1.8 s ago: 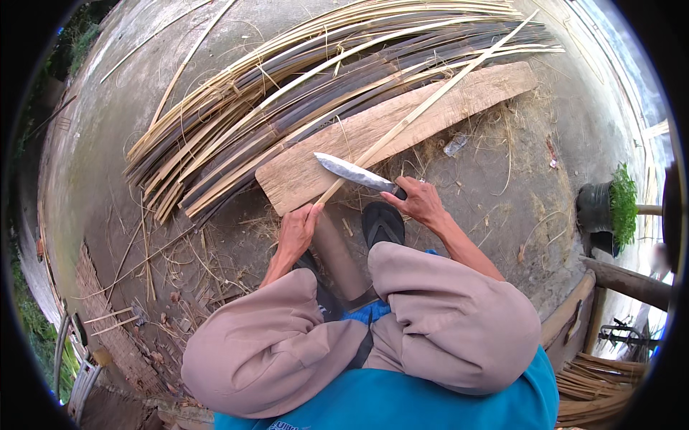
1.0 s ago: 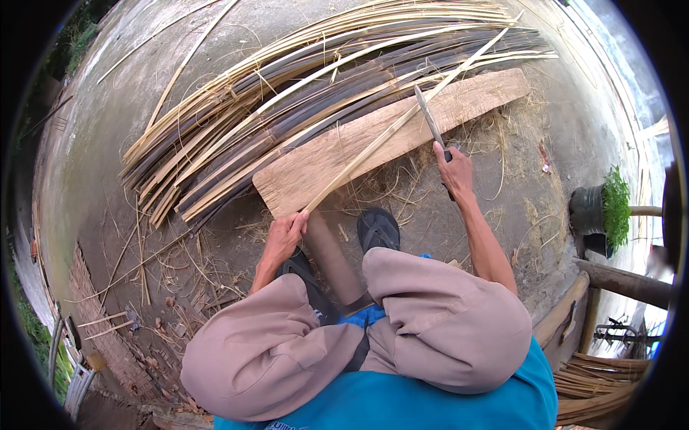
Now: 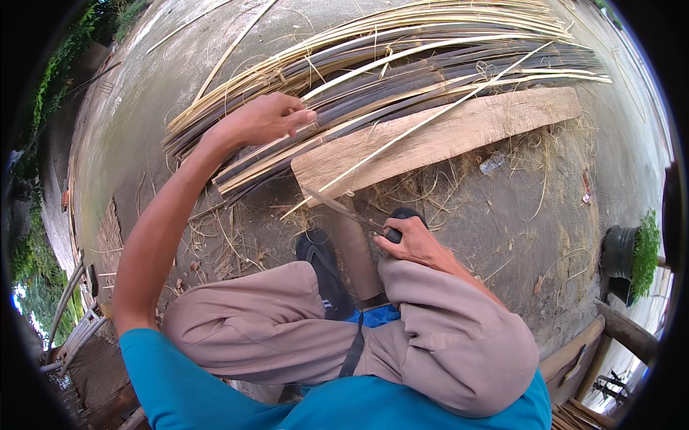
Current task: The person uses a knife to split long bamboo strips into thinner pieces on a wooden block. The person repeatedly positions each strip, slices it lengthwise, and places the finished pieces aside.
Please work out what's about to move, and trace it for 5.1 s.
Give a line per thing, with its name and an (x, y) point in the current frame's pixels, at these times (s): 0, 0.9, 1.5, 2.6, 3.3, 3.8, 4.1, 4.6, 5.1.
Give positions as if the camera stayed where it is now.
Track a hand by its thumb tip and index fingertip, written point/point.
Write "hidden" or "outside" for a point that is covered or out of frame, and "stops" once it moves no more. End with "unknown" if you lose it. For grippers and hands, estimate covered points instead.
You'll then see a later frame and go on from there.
large knife with black handle: (353, 214) (359, 173) (335, 199) (349, 172) (378, 157) (374, 163) (325, 204) (362, 160) (352, 173)
long thin bamboo strip: (415, 128) (413, 112) (408, 111) (404, 111) (421, 113) (421, 116) (419, 110) (412, 110) (410, 110)
left hand: (316, 116)/(299, 125) (418, 118)/(405, 120) (416, 117)/(404, 119) (412, 119)/(404, 120) (420, 118)/(414, 126) (421, 121)/(414, 129) (420, 117)/(413, 116) (410, 118)/(404, 121) (408, 118)/(403, 125)
right hand: (378, 239)/(388, 235) (372, 209)/(374, 214) (357, 224)/(359, 226) (356, 222)/(356, 219) (379, 201)/(379, 196) (361, 220)/(361, 216) (343, 238)/(344, 230) (368, 198)/(367, 198) (353, 223)/(354, 221)

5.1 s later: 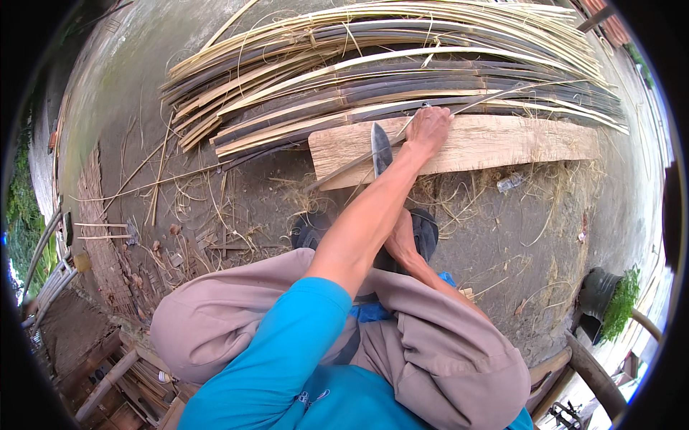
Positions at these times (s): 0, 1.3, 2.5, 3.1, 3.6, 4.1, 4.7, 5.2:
large knife with black handle: (382, 159) (458, 155) (476, 158) (539, 155) (373, 211) (465, 161) (489, 138) (421, 183)
long thin bamboo strip: (458, 112) (464, 141) (457, 150) (444, 146) (460, 141) (458, 138) (436, 139) (454, 143)
left hand: (451, 118)/(442, 123) (327, 202)/(319, 221) (306, 218)/(289, 232) (239, 248)/(227, 263) (327, 200)/(312, 211) (316, 207)/(303, 219) (260, 237)/(258, 240) (319, 209)/(305, 219)
right hand: (372, 213)/(371, 210) (458, 190)/(475, 194) (473, 181)/(477, 201) (531, 163)/(528, 185) (402, 227)/(420, 228) (466, 191)/(475, 208) (494, 156)/(500, 174) (438, 212)/(453, 217)

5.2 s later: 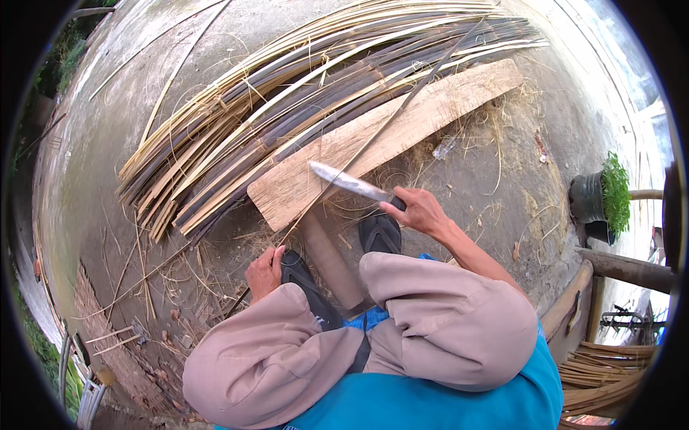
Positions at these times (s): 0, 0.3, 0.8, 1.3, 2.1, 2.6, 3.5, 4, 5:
large knife with black handle: (358, 187) (369, 177) (442, 103) (373, 177) (336, 214) (418, 138) (409, 127) (342, 208) (481, 112)
long thin bamboo strip: (374, 139) (368, 144) (363, 160) (372, 148) (376, 131) (376, 136) (357, 152) (380, 135) (367, 150)
left hand: (282, 249)/(276, 263) (274, 265)/(270, 275) (260, 301)/(256, 302) (271, 273)/(266, 283) (294, 249)/(290, 239) (290, 253)/(287, 246) (267, 272)/(270, 278) (292, 238)/(288, 252) (261, 286)/(257, 297)
right hand: (383, 205)/(402, 203) (395, 193)/(415, 189) (442, 119)/(455, 133) (399, 195)/(415, 190) (362, 233)/(378, 229) (414, 166)/(423, 180) (416, 147)/(422, 165) (369, 229)/(385, 224) (472, 122)/(474, 147)

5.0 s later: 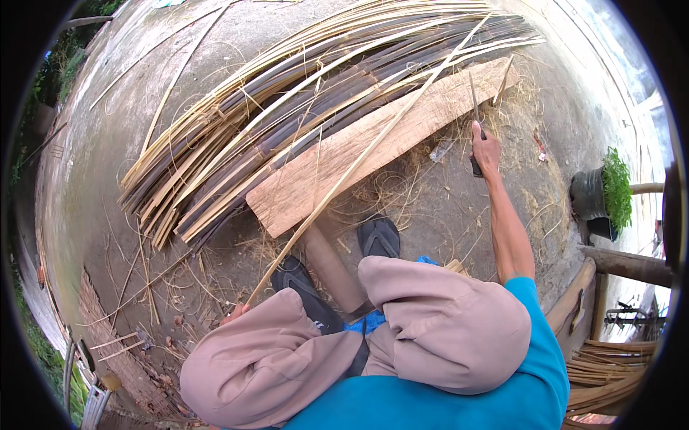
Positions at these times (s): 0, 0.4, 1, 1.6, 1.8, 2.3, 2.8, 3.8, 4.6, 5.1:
large knife with black handle: (476, 113) (388, 156) (420, 128) (382, 168) (360, 194) (447, 124) (423, 131) (363, 198) (362, 201) (369, 179)
long thin bamboo strip: (364, 155) (362, 156) (364, 161) (378, 143) (374, 151) (366, 170) (369, 163) (353, 179) (354, 175) (367, 166)
left hand: (262, 292)/(258, 302) (262, 284)/(256, 294) (268, 284)/(267, 296) (293, 253)/(289, 275) (287, 253)/(283, 275) (250, 295)/(258, 313) (300, 242)/(303, 246) (292, 233)/(292, 230) (311, 243)/(306, 238) (296, 258)/(294, 265)
right hand: (468, 123)/(471, 148) (403, 178)/(419, 185) (421, 142)/(429, 161) (393, 192)/(407, 202) (382, 216)/(397, 216) (447, 140)/(455, 158) (424, 146)/(434, 160) (388, 220)/(405, 216) (386, 221)/(407, 218) (382, 204)/(398, 211)

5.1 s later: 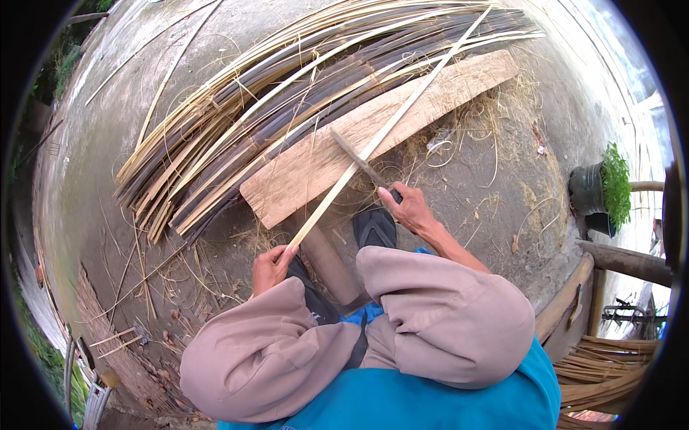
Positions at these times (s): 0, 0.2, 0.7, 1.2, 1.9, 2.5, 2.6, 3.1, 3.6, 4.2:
large knife with black handle: (366, 169) (353, 198) (419, 123) (413, 138) (325, 216) (371, 161) (360, 180) (455, 112) (439, 123) (434, 115)
long thin bamboo strip: (364, 156) (356, 166) (341, 180) (345, 174) (345, 163) (344, 171) (345, 168) (356, 178) (346, 181) (331, 168)
left hand: (291, 249)/(290, 255) (278, 265)/(274, 282) (252, 288)/(253, 299) (261, 262)/(253, 283) (282, 239)/(277, 255) (259, 265)/(254, 281) (249, 279)/(243, 294) (243, 289)/(243, 302) (225, 279)/(227, 295) (276, 244)/(273, 230)
right hand: (379, 194)/(395, 201) (385, 205)/(401, 207) (425, 144)/(437, 160) (414, 171)/(431, 176) (377, 194)/(395, 199) (389, 182)/(405, 186) (387, 194)/(405, 190) (456, 127)/(464, 145) (445, 143)/(457, 155) (436, 143)/(440, 157)

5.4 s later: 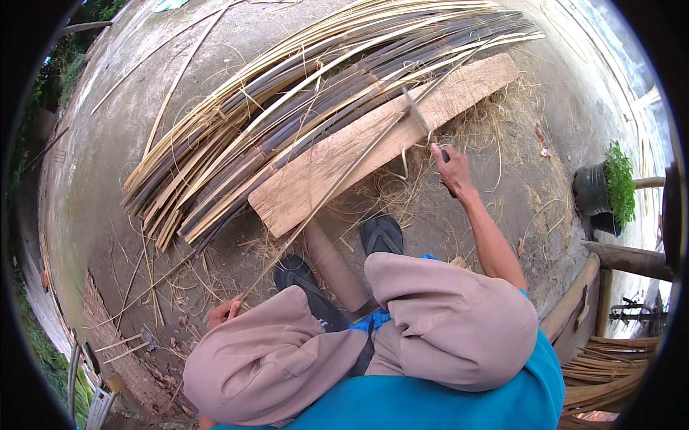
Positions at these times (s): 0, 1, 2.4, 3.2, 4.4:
large knife with black handle: (424, 127) (379, 168) (393, 148) (395, 151) (362, 181)
long thin bamboo strip: (333, 190) (341, 179) (344, 176) (339, 185) (344, 178)
left hand: (238, 303)/(237, 296) (279, 261)/(269, 273) (290, 239)/(283, 249) (252, 297)/(247, 306) (289, 252)/(286, 239)
right hand: (431, 147)/(442, 163) (396, 190)/(415, 197) (402, 179)/(417, 187) (421, 155)/(439, 163) (382, 205)/(402, 209)

